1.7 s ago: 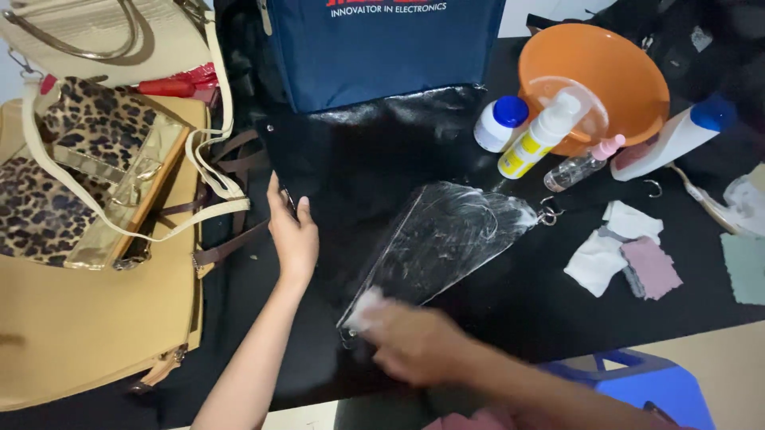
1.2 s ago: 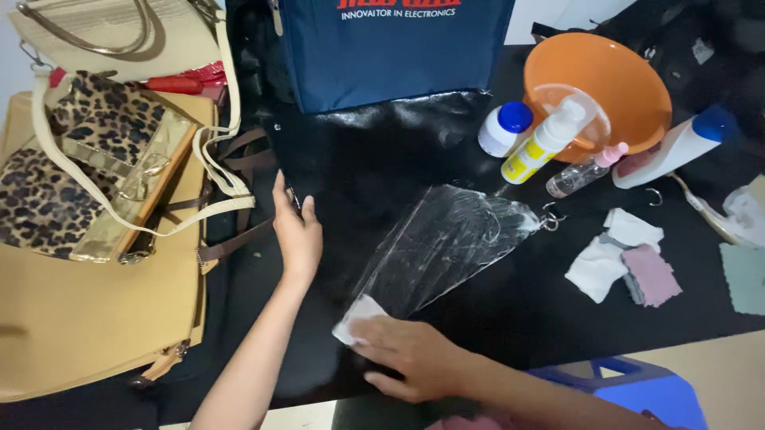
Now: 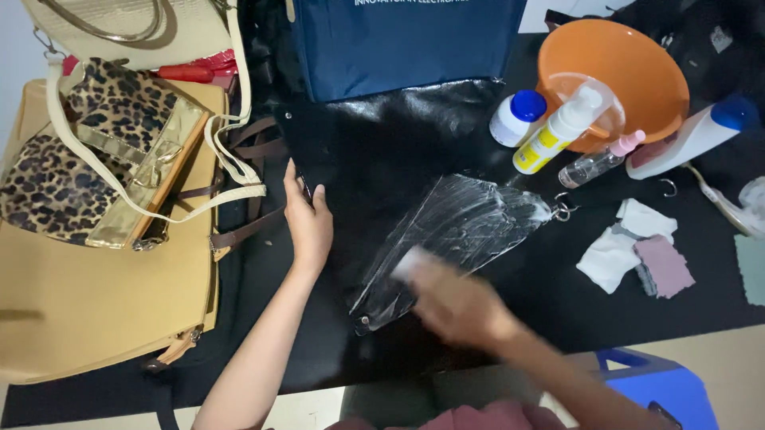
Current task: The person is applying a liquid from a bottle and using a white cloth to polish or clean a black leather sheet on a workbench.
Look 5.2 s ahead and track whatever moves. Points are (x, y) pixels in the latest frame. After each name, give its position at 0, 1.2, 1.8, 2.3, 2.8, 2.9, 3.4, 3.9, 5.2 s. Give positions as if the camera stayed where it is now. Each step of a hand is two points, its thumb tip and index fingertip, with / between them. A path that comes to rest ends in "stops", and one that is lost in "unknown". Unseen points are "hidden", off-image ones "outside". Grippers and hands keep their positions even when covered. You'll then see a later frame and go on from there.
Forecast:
small white wiping cloth: (411, 264) (443, 256) (524, 224) (475, 245) (387, 288) (442, 230) (414, 260) (395, 293) (485, 216)
right hand: (416, 304)/(411, 274) (444, 305)/(437, 260) (491, 255)/(506, 227) (466, 279)/(467, 245) (394, 348)/(380, 292) (429, 278)/(428, 233) (408, 313)/(404, 270) (400, 340)/(388, 295) (444, 281)/(445, 259)

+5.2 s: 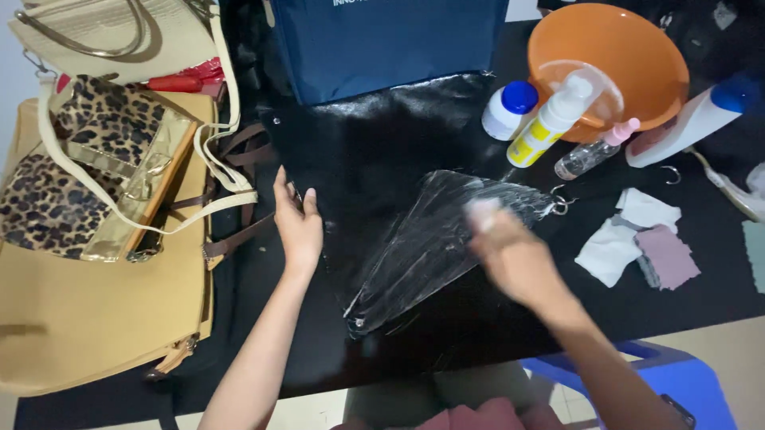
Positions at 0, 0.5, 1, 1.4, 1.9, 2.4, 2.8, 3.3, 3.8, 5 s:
small white wiping cloth: (482, 213) (435, 237) (404, 265) (487, 201) (487, 195) (428, 252) (434, 233) (441, 221) (432, 211) (447, 260)
right hand: (442, 280)/(443, 257) (429, 271)/(431, 241) (405, 293)/(395, 265) (489, 215)/(471, 198) (466, 223)/(467, 196) (413, 297)/(408, 260) (413, 276)/(414, 237) (414, 265)/(419, 228) (406, 257)/(414, 216) (466, 273)/(443, 256)

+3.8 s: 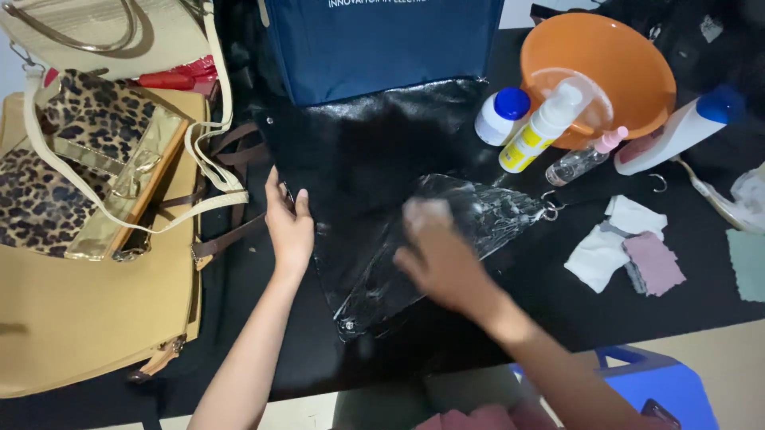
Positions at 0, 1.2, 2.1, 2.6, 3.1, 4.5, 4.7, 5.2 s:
small white wiping cloth: (426, 214) (440, 264) (554, 67) (532, 86) stops
pink cloth: (654, 263) (654, 263) (654, 263) (654, 263) (654, 263) (479, 248) (468, 260) (471, 261)
left hand: (302, 193)/(275, 167) (302, 195)/(273, 171) (301, 200)/(277, 175) (300, 200)/(274, 177) (301, 193)/(278, 172) (303, 196)/(299, 192) stops
right hand: (399, 260)/(407, 218) (459, 276)/(436, 259) (569, 56)/(567, 48) (559, 75)/(558, 70) (708, 225)/(714, 201) (490, 232)/(480, 229) (468, 286)/(457, 262) (471, 265)/(480, 244)

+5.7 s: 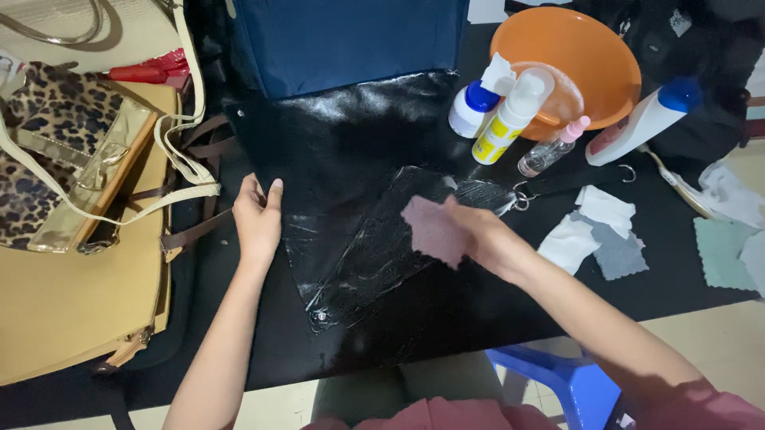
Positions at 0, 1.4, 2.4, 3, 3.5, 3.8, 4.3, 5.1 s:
pink cloth: (435, 231) (404, 268) (310, 308) (339, 346) (329, 250) (334, 262) (356, 295) (368, 189)
right hand: (442, 206)/(427, 207) (397, 265)/(385, 228) (318, 325)/(289, 313) (363, 330)/(347, 341) (339, 265)/(308, 256) (347, 278)/(314, 269) (367, 310)/(337, 305) (380, 203)/(361, 199)

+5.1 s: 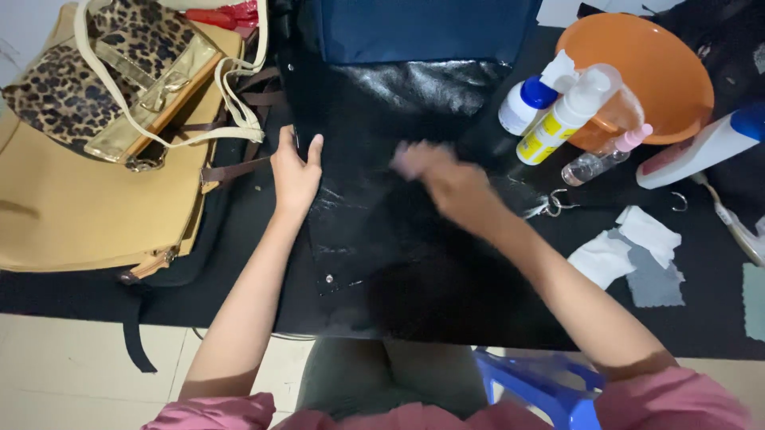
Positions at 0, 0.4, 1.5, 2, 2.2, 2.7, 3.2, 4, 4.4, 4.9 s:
pink cloth: (412, 159) (402, 203) (462, 225) (430, 164) (434, 174) (446, 197) (462, 225) (453, 115) (457, 168) (493, 214)
right hand: (420, 178)/(402, 170) (406, 223)/(382, 203) (479, 217)/(460, 215) (437, 180)/(411, 166) (440, 191)/(413, 177) (456, 214)/(424, 201) (475, 245)/(440, 234) (467, 145)/(452, 135) (471, 182)/(442, 169) (512, 235)/(473, 218)

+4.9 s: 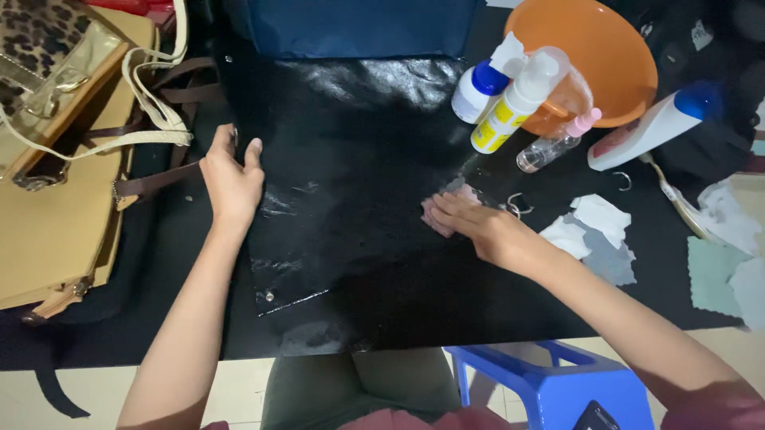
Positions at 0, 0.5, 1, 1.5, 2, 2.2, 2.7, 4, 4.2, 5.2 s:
pink cloth: (448, 209) (484, 247) (457, 188) (499, 219) (543, 226) (489, 154) (328, 265) (471, 201) (396, 209) (431, 192)
right hand: (468, 230)/(428, 214) (509, 264)/(469, 255) (490, 197)/(446, 179) (518, 233)/(481, 230) (556, 223)/(548, 232) (493, 170)/(473, 146) (343, 297)/(315, 271) (466, 229)/(453, 197) (393, 239)/(373, 210) (398, 223)/(406, 193)

